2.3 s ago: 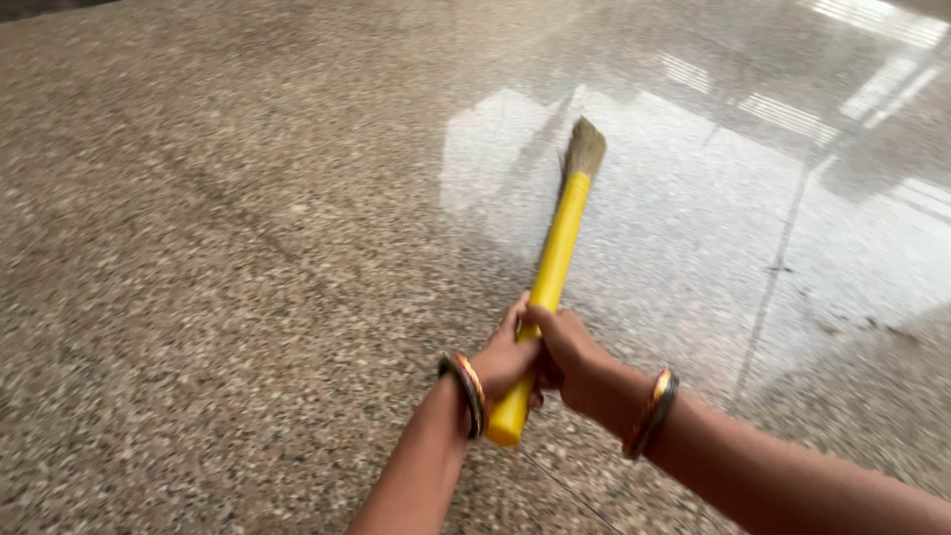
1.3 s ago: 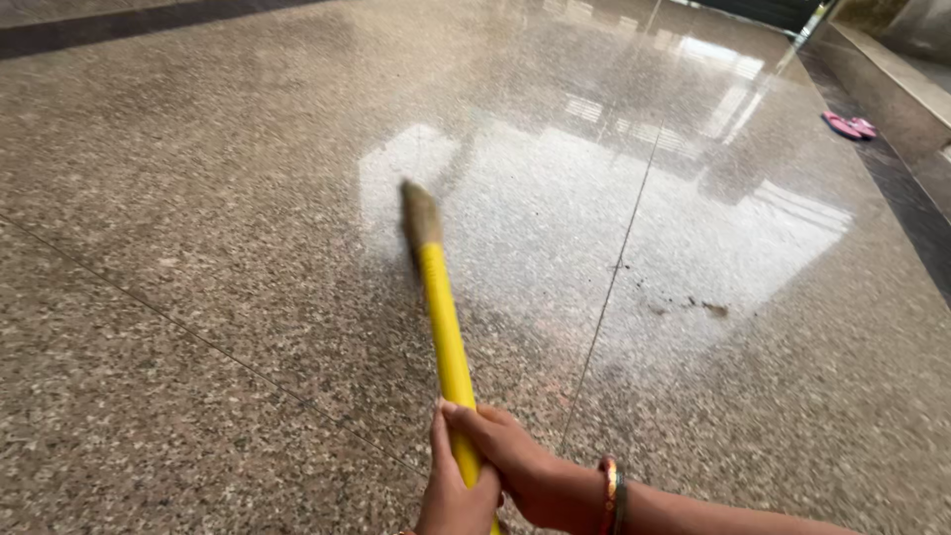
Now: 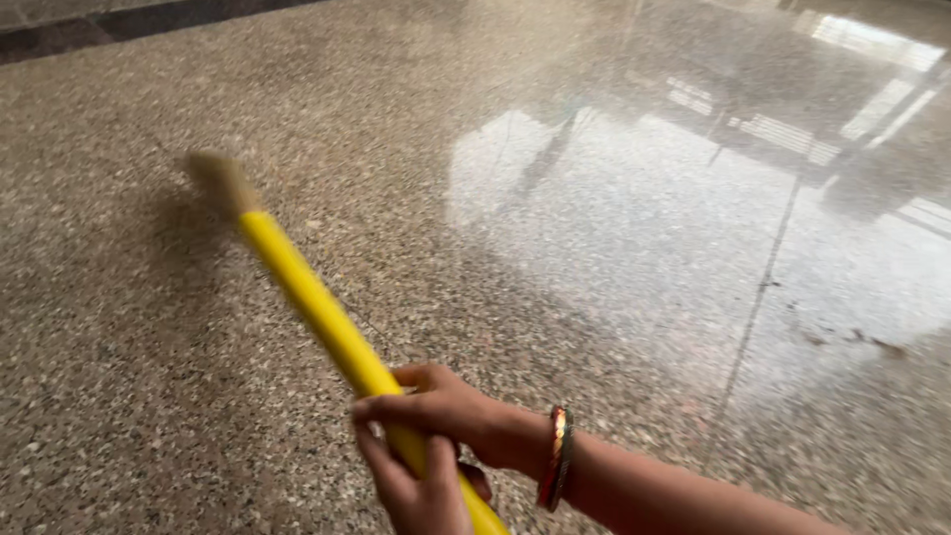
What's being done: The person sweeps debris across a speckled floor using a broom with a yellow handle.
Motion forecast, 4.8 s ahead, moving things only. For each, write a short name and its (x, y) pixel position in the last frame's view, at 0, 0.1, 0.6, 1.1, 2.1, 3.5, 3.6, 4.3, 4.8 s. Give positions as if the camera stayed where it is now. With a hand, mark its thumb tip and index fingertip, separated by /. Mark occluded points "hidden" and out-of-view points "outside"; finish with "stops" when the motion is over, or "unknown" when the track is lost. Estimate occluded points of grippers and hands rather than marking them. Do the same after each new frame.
grass broom with yellow handle: (324, 320) (269, 338) (384, 302) (562, 296) (719, 367) (914, 415) (931, 405) (838, 524) outside
left hand: (437, 433)/(371, 420) (400, 431)/(317, 421) (425, 395)/(375, 342) (557, 386)/(537, 324) (762, 481)/(701, 428) (917, 498)/(885, 460) (879, 473)/(847, 402) outside outside
right hand: (360, 413)/(366, 413) (344, 436)/(338, 434) (388, 384)/(388, 387) (538, 318)/(526, 348) (703, 412)/(694, 425) (892, 457)/(876, 467) (929, 479)/(929, 481) outside outside

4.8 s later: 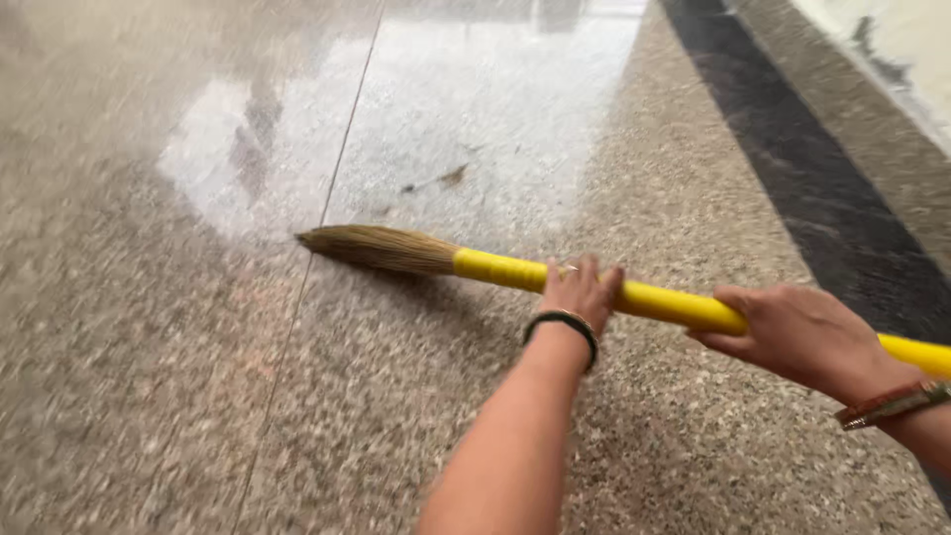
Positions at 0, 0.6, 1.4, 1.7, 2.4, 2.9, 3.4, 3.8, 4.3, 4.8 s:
grass broom with yellow handle: (594, 290) (601, 257) (604, 206) (519, 191) (348, 284) (216, 306) (286, 307) (281, 295) (159, 387) (354, 308)
left hand: (604, 292)/(616, 263) (627, 251)/(642, 216) (572, 229)/(612, 181) (474, 220)/(515, 173) (291, 272)/(253, 278) (271, 297)/(242, 323) (336, 311)/(287, 326) (317, 286)/(272, 290) (214, 374)/(158, 409) (388, 332)/(336, 312)
right hand: (699, 341)/(727, 322) (774, 266)/(814, 207) (760, 193)/(794, 134) (645, 179)/(662, 138) (460, 323)/(494, 309) (337, 354)/(374, 376) (357, 378)/(382, 403) (342, 388)/(363, 392) (290, 431)/(307, 435) (396, 419)/(402, 449)

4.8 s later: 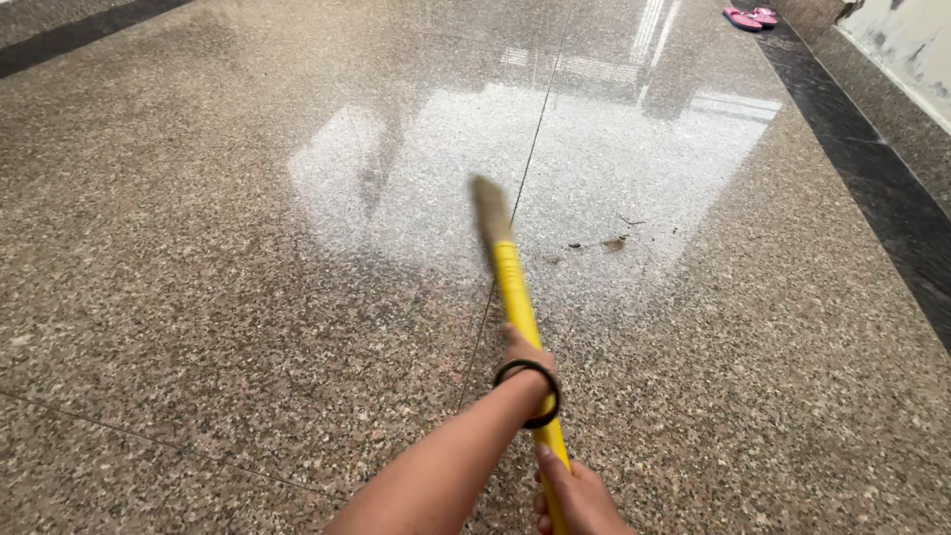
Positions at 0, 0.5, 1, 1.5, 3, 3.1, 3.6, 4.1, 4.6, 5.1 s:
grass broom with yellow handle: (523, 327) (650, 363) (498, 326) (410, 345) (644, 390) (666, 375) (867, 408) outside (928, 530) (775, 406)
small pile of dry debris: (606, 242) (606, 242) (606, 242) (606, 242) (606, 242) (606, 242) (606, 242) (606, 242) (748, 270) (950, 316)
left hand: (549, 359)/(502, 326) (662, 400)/(631, 348) (521, 347)/(474, 321) (435, 358)/(383, 340) (676, 385)/(592, 372) (700, 384)/(612, 373) (933, 425)/(870, 420) outside outside (831, 448)/(725, 404)
right hand: (545, 450)/(542, 482) (612, 463)/(589, 490) (524, 475)/(526, 468) (452, 461)/(463, 466) outside outside/(811, 534) outside outside outside outside

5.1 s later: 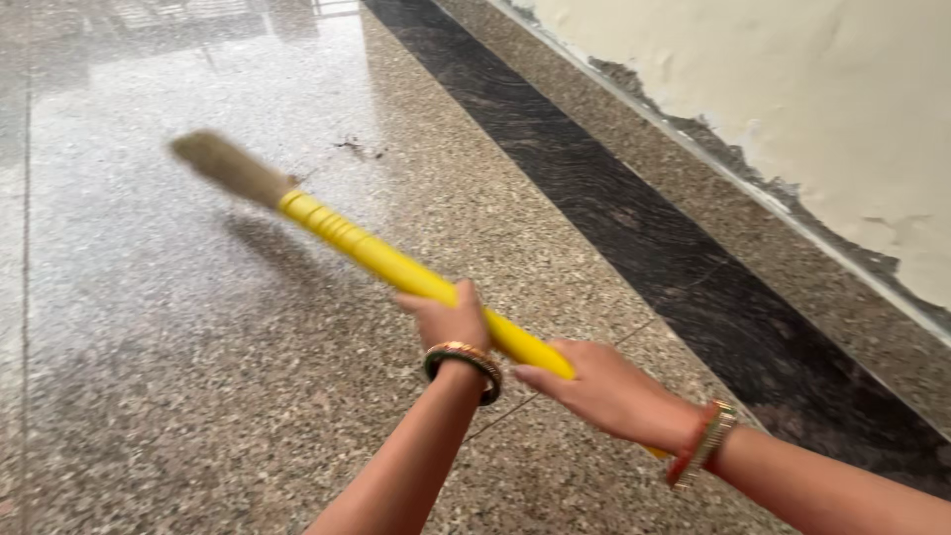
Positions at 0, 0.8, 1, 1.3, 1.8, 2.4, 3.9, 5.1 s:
grass broom with yellow handle: (416, 282) (495, 289) (509, 294) (479, 299) (428, 308) (537, 292) (450, 338) (378, 337)
left hand: (468, 289)/(398, 300) (529, 303)/(461, 281) (542, 303)/(475, 281) (513, 306)/(445, 291) (466, 322)/(393, 311) (568, 307)/(504, 280) (520, 335)/(503, 359) (440, 345)/(421, 355)
right hand: (521, 373)/(552, 393) (536, 385)/(551, 416) (542, 383)/(561, 418) (533, 398)/(552, 425) (497, 407)/(518, 429) (572, 383)/(581, 416) (600, 433)/(627, 422) (511, 440)/(535, 429)

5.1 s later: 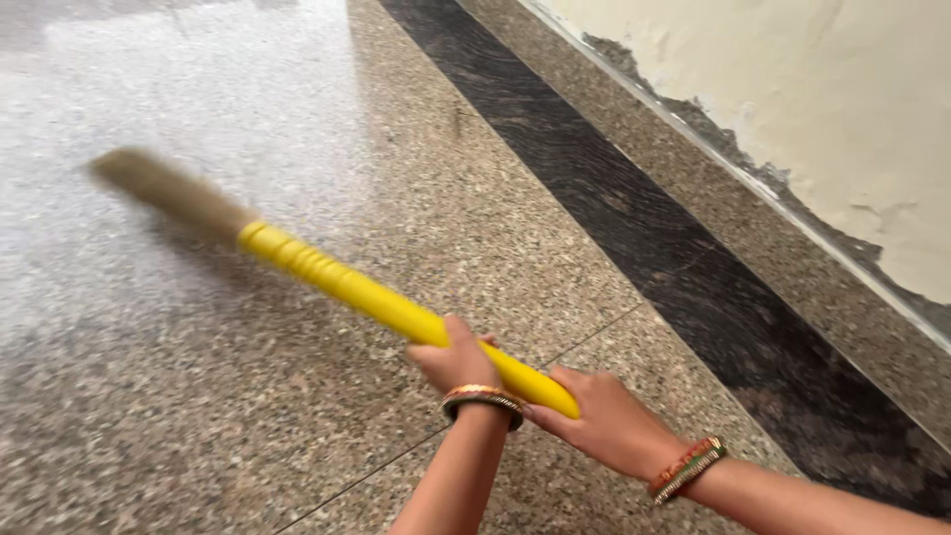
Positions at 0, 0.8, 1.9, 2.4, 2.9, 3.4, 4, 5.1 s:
grass broom with yellow handle: (386, 309) (400, 298) (366, 283) (185, 329) outside outside outside outside
left hand: (450, 317)/(429, 326) (437, 292)/(412, 308) (400, 277)/(382, 294) (253, 321)/(232, 336) outside (127, 470)/outside (123, 417)/outside (80, 424)/outside
right hand: (526, 411)/(548, 400) (491, 373)/(513, 371) (461, 371)/(485, 369) (348, 431)/(356, 403) outside outside (127, 487)/(157, 490) (95, 506)/(94, 521)

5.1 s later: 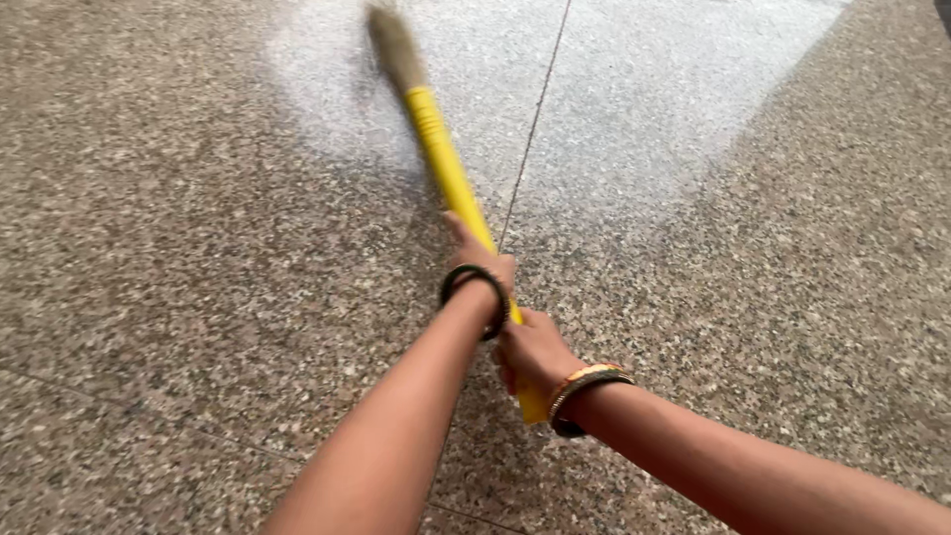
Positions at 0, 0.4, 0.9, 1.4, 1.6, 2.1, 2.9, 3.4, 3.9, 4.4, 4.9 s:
grass broom with yellow handle: (461, 208) (646, 224) (693, 210) (428, 207) (498, 222) (672, 258) (538, 213) (431, 233) (580, 210) (559, 179) (274, 257)
left hand: (509, 261)/(443, 211) (645, 268)/(609, 234) (683, 295)/(663, 215) (485, 255)/(422, 219) (525, 279)/(479, 220) (658, 308)/(649, 266) (564, 285)/(515, 219) (482, 289)/(426, 242) (586, 283)/(561, 209) (590, 248)/(534, 191) (405, 288)/(317, 298)
right hand: (499, 324)/(493, 333) (609, 324)/(591, 339) (640, 318)/(614, 326) (501, 325)/(496, 322) (515, 342)/(506, 358) (608, 364)/(592, 377) (539, 360)/(537, 361) (497, 350)/(498, 363) (553, 320)/(538, 341) (572, 315)/(569, 318) (457, 362)/(460, 337)

